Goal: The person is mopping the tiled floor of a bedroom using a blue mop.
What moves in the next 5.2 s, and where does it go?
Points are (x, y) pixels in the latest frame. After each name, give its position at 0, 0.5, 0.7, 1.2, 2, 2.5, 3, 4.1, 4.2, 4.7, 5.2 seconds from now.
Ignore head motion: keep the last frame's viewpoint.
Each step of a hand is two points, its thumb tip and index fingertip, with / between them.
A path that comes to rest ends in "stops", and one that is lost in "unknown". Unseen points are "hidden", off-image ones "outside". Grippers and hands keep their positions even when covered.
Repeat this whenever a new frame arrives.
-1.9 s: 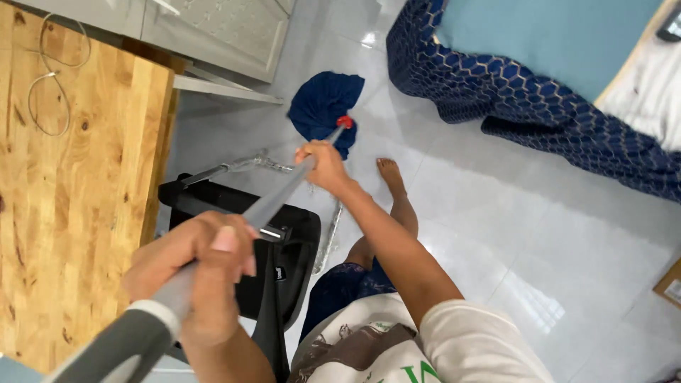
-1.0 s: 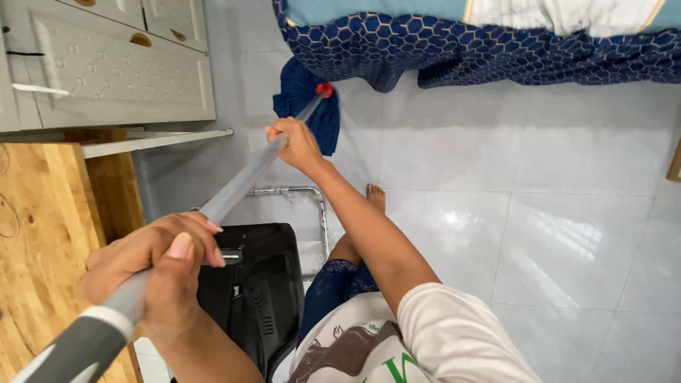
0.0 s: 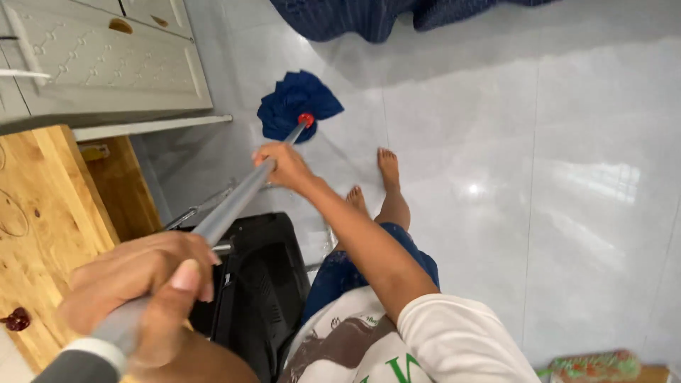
blue mop with grey handle: (263, 170) (408, 241) (432, 255) (508, 308) (471, 370) outside outside outside outside outside outside
left hand: (183, 264)/(165, 309) (393, 352)/(354, 357) outside outside outside outside outside outside outside outside outside
right hand: (255, 161)/(264, 162) (384, 205)/(390, 215) (393, 203)/(400, 203) (448, 247)/(451, 252) (435, 293)/(433, 298) (415, 305)/(422, 310) (439, 373)/(438, 381) outside outside outside outside

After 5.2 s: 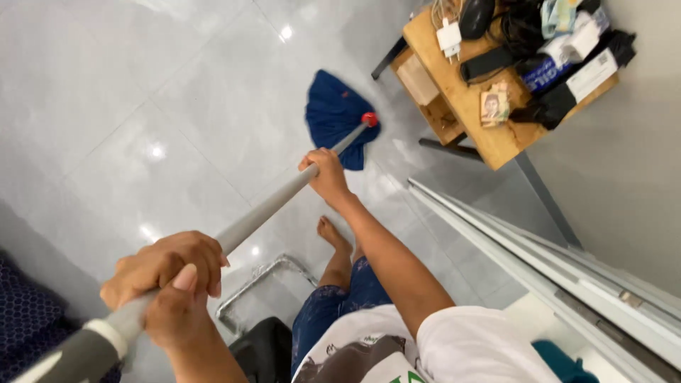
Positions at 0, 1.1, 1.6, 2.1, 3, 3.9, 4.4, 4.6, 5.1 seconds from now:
blue mop with grey handle: (306, 176) (310, 153) (272, 164) (285, 162) (268, 176) outside outside outside outside
left hand: (194, 263)/(178, 300) (196, 205)/(208, 223) (156, 230)/(177, 249) (195, 224)/(211, 236) (137, 261)/(159, 280) outside outside outside outside
right hand: (299, 162)/(308, 168) (326, 141)/(333, 146) (298, 150)/(309, 157) (317, 149)/(316, 151) (292, 162)/(296, 170) (303, 336)/(315, 331) outside outside outside

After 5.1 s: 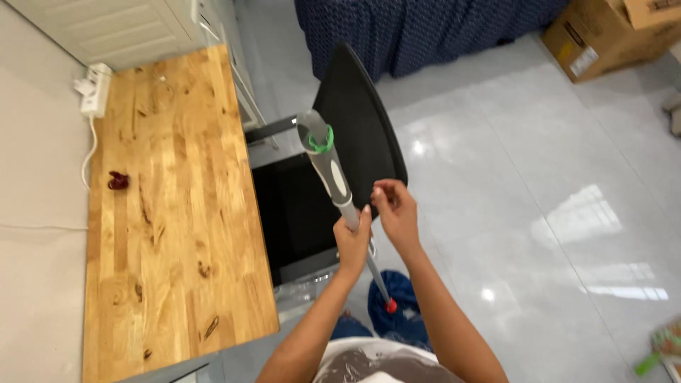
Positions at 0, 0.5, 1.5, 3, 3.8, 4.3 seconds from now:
blue mop with grey handle: (367, 255) (398, 252) (399, 193) (557, 43) (628, 13) (610, 74)
black office chair: (317, 186) (317, 186) (318, 185) (418, 77) (461, 57) (461, 57)
left hand: (368, 210)/(365, 229) (367, 205)/(377, 221) (367, 182)/(376, 189) (537, 11)/(549, 26) outside (673, 4)/(677, 17)
right hand: (378, 191)/(376, 186) (405, 168)/(401, 161) (368, 98)/(361, 59) outside (594, 25)/(585, 27) (552, 105)/(547, 113)

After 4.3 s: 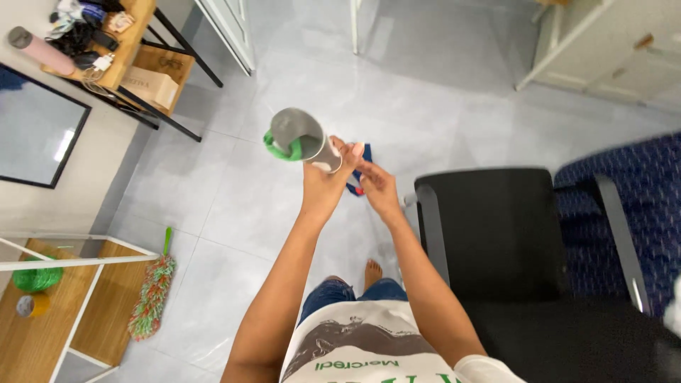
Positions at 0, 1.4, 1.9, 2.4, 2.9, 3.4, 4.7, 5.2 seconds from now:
blue mop with grey handle: (346, 170) (425, 22) (464, 25) (510, 23) (509, 2) outside (524, 45) (530, 2)
left hand: (358, 149)/(344, 158) outside outside outside outside outside outside outside
right hand: (362, 177)/(358, 162) (422, 56)/(423, 59) (452, 71)/(452, 75) (500, 73)/(489, 76) (490, 58)/(482, 60) (486, 43)/(473, 40) (512, 84)/(505, 83) (518, 39)/(510, 43)

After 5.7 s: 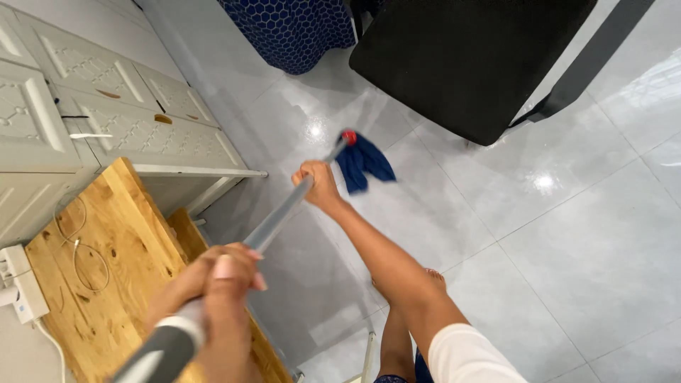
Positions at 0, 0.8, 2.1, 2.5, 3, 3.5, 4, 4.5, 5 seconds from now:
blue mop with grey handle: (302, 188) (362, 197) (362, 307) (329, 327) (304, 318) (283, 364) (260, 326) (299, 325) (322, 312)
left hand: (225, 257)/(244, 286) (261, 177)/(263, 222) outside outside (262, 377)/outside outside outside outside (321, 353)/(316, 338)
right hand: (298, 177)/(312, 182) (361, 182)/(369, 188) (364, 268)/(363, 268) (338, 281)/(342, 280) (307, 286)/(319, 286) (309, 322)/(307, 321) (266, 300)/(269, 293) (299, 275)/(297, 279) (306, 274)/(307, 264)

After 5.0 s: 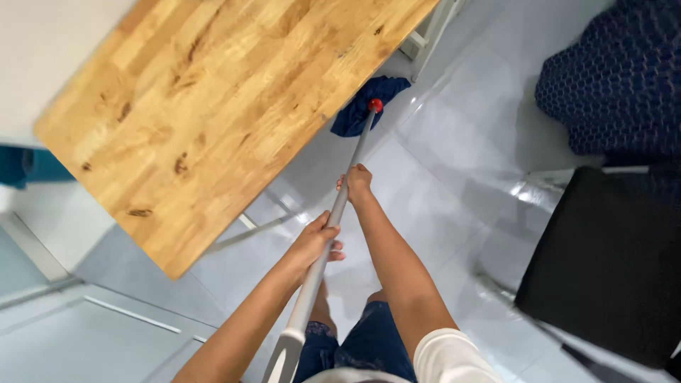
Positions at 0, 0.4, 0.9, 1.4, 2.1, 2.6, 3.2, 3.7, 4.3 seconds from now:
blue mop with grey handle: (340, 202) (363, 201) (337, 193) (354, 165) (301, 197) (257, 247) (238, 305) (242, 245) (290, 259)
left hand: (341, 230)/(341, 215) (358, 233)/(367, 246) (309, 224)/(322, 211) (314, 168)/(329, 200) (261, 211)/(276, 231) (218, 302)/(238, 312) (145, 378)/outside (222, 307)/(238, 311) (230, 300)/(247, 325)
right hand: (354, 168)/(359, 164) (364, 162)/(368, 154) (343, 176)/(336, 159) (352, 157)/(355, 154) (295, 193)/(301, 196) (258, 234)/(269, 237) (253, 279)/(264, 279) (240, 223)/(247, 222) (295, 241)/(300, 242)

